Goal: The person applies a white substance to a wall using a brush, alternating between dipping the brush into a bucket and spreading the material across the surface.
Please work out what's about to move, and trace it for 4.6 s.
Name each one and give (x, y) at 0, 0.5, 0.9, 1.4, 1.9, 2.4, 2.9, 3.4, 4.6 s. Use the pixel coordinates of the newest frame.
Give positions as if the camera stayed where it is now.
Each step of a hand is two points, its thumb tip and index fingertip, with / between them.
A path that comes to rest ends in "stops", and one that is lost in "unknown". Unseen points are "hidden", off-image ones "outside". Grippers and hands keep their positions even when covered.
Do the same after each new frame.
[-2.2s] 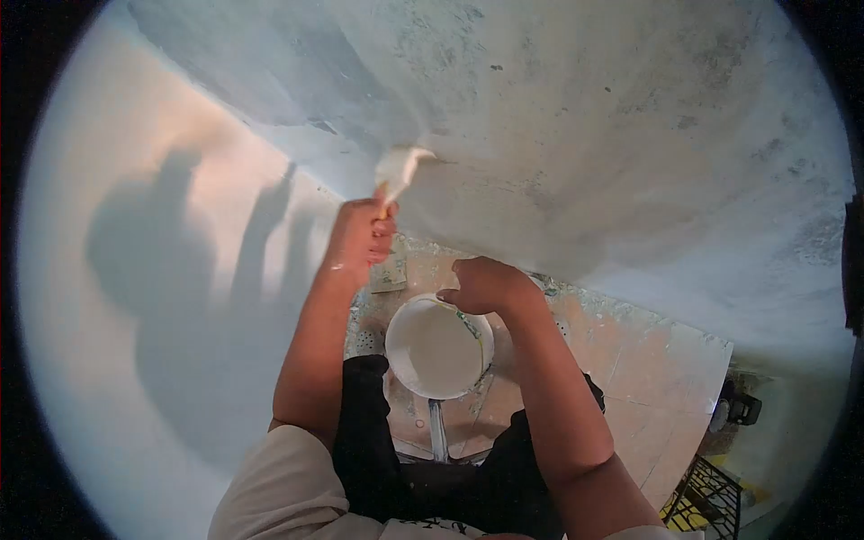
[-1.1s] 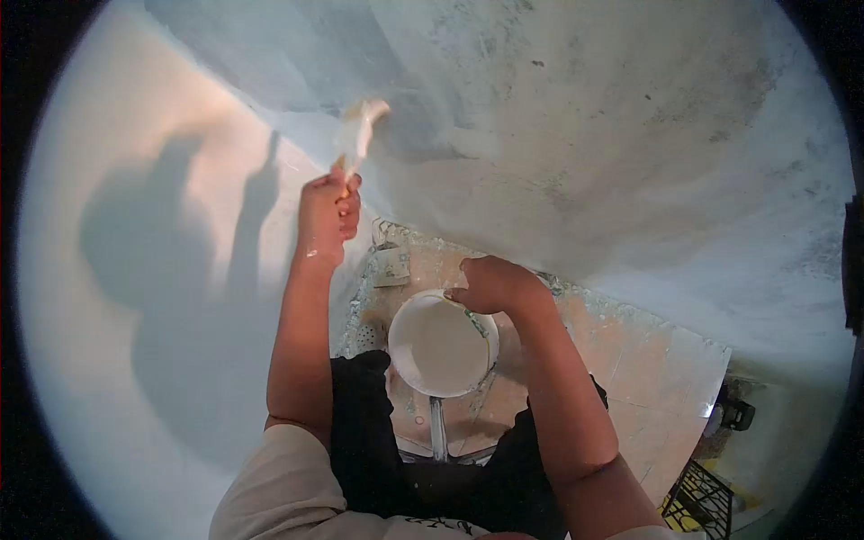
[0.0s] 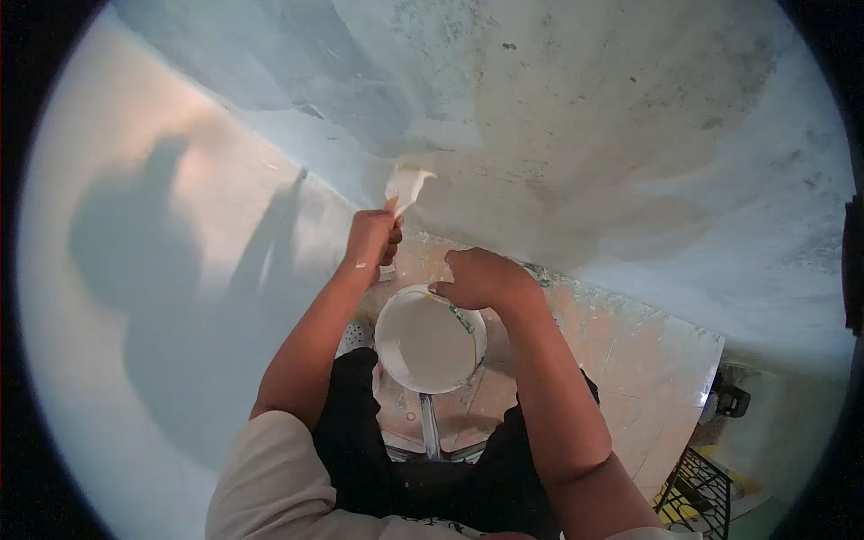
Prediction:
flat paintbrush with orange handle: (402, 194) (421, 182) (440, 230) (395, 164) (437, 223) (429, 202) (417, 177) (435, 241) (406, 220)
left hand: (393, 211)/(400, 226) (421, 195)/(423, 218) (436, 235)/(434, 254) (385, 188)/(396, 213) (427, 231)/(431, 241) (418, 214)/(422, 235) (418, 195)/(419, 212) (432, 242)/(429, 258) (401, 228)/(402, 244)

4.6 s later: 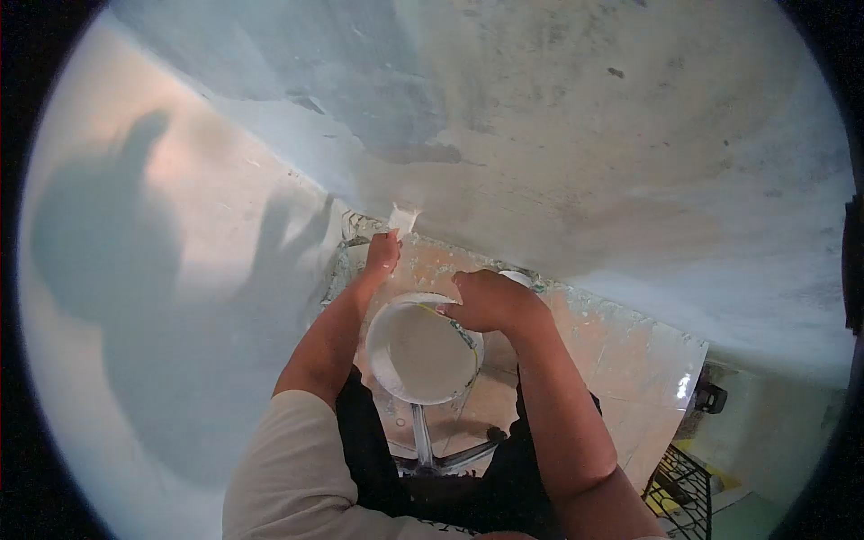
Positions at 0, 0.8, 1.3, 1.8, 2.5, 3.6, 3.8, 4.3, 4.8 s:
flat paintbrush with orange handle: (401, 224) (411, 226) (378, 179) (439, 198) (460, 194) (444, 236) (446, 247) (451, 238) (459, 224)
left hand: (395, 233)/(396, 250) (411, 235)/(408, 251) (357, 191)/(374, 234) (437, 214)/(445, 238) (446, 219)/(464, 257) (440, 246)/(442, 259) (437, 258)/(439, 271) (450, 242)/(448, 252) (448, 232)/(452, 258)
right hand: (444, 311)/(466, 293) (430, 312)/(451, 294) (460, 324)/(478, 296) (479, 324)/(494, 296) (481, 329)/(496, 299) (473, 313)/(491, 294) (463, 311)/(482, 291) (468, 312)/(485, 289) (488, 321)/(506, 295)

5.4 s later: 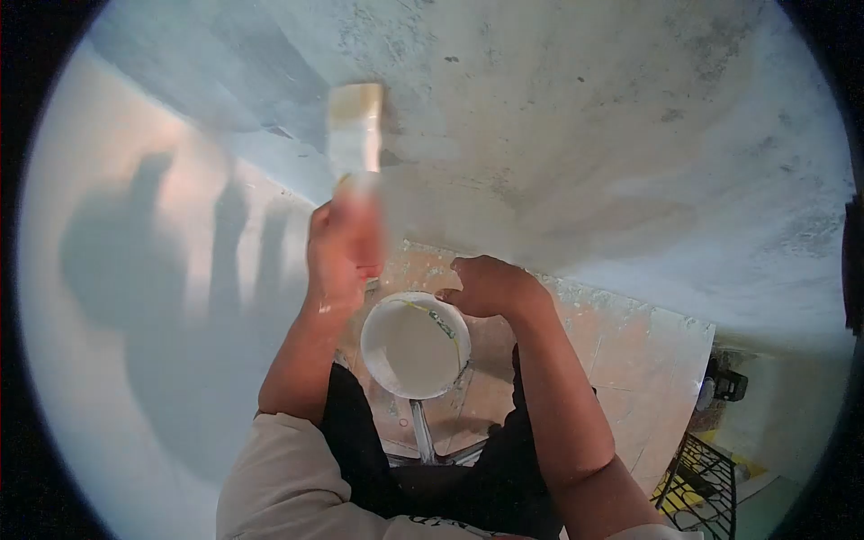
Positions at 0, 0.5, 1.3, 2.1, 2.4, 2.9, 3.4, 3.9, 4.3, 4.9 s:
flat paintbrush with orange handle: (354, 151) (427, 229) (357, 155) (369, 284) (372, 338) (409, 340) (427, 344) (436, 322) (436, 318) (404, 314)
left hand: (347, 188)/(363, 224) (422, 243)/(425, 258) (361, 187)/(363, 212) (353, 299)/(345, 313) (356, 352)/(346, 355) (398, 349)/(397, 344) (420, 351)/(418, 347) (435, 329)/(433, 334) (434, 335)/(435, 333) (404, 314)/(406, 319)
right hand: (443, 299)/(464, 277) (440, 299)/(461, 277) (444, 300)/(464, 276) (464, 290)/(481, 264) (452, 300)/(471, 283) (409, 344)/(429, 327) (417, 333)/(430, 322) stops

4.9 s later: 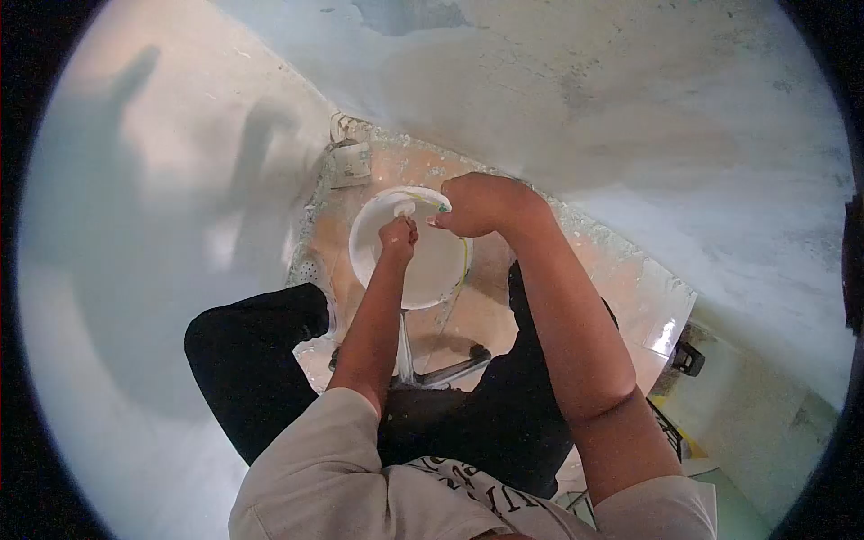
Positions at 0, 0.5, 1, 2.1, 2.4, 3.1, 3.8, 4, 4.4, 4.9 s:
flat paintbrush with orange handle: (404, 212) (393, 239) (383, 136) (435, 119) (402, 95) (462, 97) (473, 79) hidden (497, 102) hidden
left hand: (403, 212)/(406, 218) (385, 253)/(386, 263) (374, 178)/(387, 173) (433, 191)/(427, 162) (406, 169)/(398, 137) (344, 158)/(350, 123) (350, 170)/(359, 139) (355, 170)/(366, 141) (358, 176)/(370, 144) (365, 170)/(379, 144)
right hand: (441, 222)/(455, 214) (445, 214)/(466, 201) (513, 184)/(537, 194) (488, 218)/(488, 222) (402, 160)/(409, 181) (449, 130)/(439, 143) (470, 82)/(446, 117) unknown

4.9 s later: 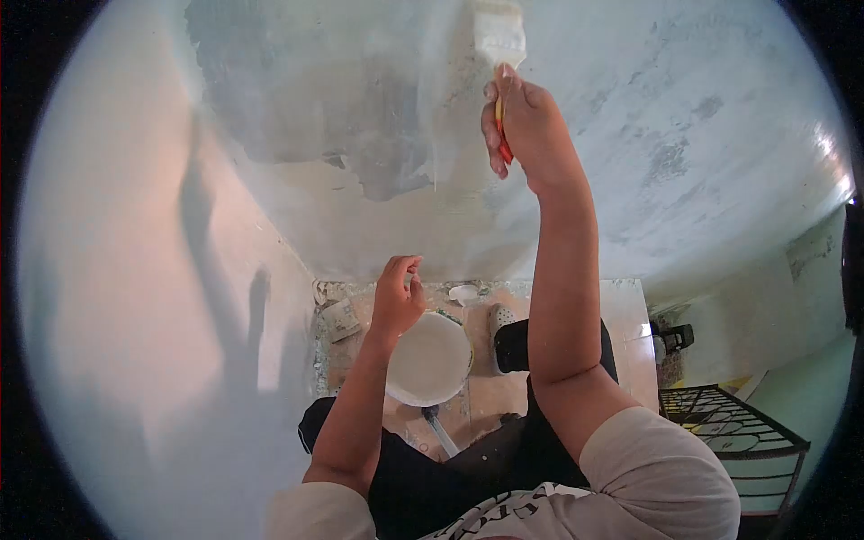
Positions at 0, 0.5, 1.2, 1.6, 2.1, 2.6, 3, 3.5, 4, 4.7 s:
flat paintbrush with orange handle: (501, 49) (442, 234) (450, 178) (451, 251) (483, 168) (453, 264) (473, 185) (446, 253) (445, 272) (448, 278)
left hand: (414, 277)/(420, 259) (410, 275)/(415, 258) (410, 276)/(416, 261) (413, 275)/(419, 260) (416, 280)/(423, 266) (419, 279)/(425, 265) (415, 283)/(423, 267) (419, 287)/(426, 268) (430, 287)/(436, 272) (409, 275)/(414, 262)
right hand: (503, 71)/(488, 109) (435, 245)/(435, 265) (446, 195)/(449, 212) (450, 256)/(445, 272) (475, 187)/(468, 205) (450, 271)/(446, 282) (479, 197)/(467, 223) (445, 261)/(446, 269) (445, 275)/(448, 294) (446, 287)/(447, 299)

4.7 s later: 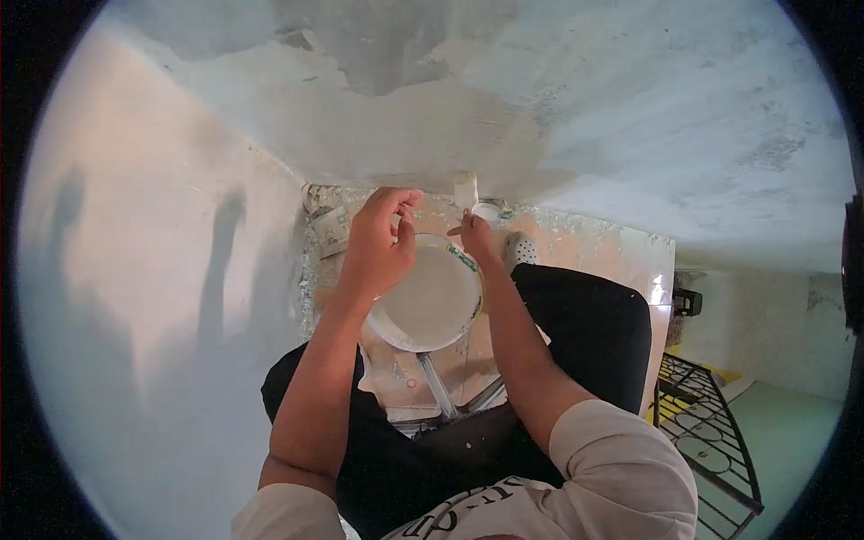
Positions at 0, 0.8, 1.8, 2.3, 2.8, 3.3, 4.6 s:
flat paintbrush with orange handle: (466, 198) (474, 233) (479, 131) (451, 168) (444, 185) (497, 115) (424, 290)
left hand: (406, 214)/(416, 195) (400, 217)/(411, 192) (400, 222)/(414, 195) (407, 215)/(417, 196) (403, 212)/(413, 193) (394, 223)/(404, 201) (337, 261)/(343, 240)
right hand: (462, 211)/(461, 224) (465, 247)/(465, 260) (471, 153)/(464, 171) (443, 182)/(436, 193) (445, 187)/(432, 212) (492, 141)/(473, 168) (434, 302)/(439, 301)

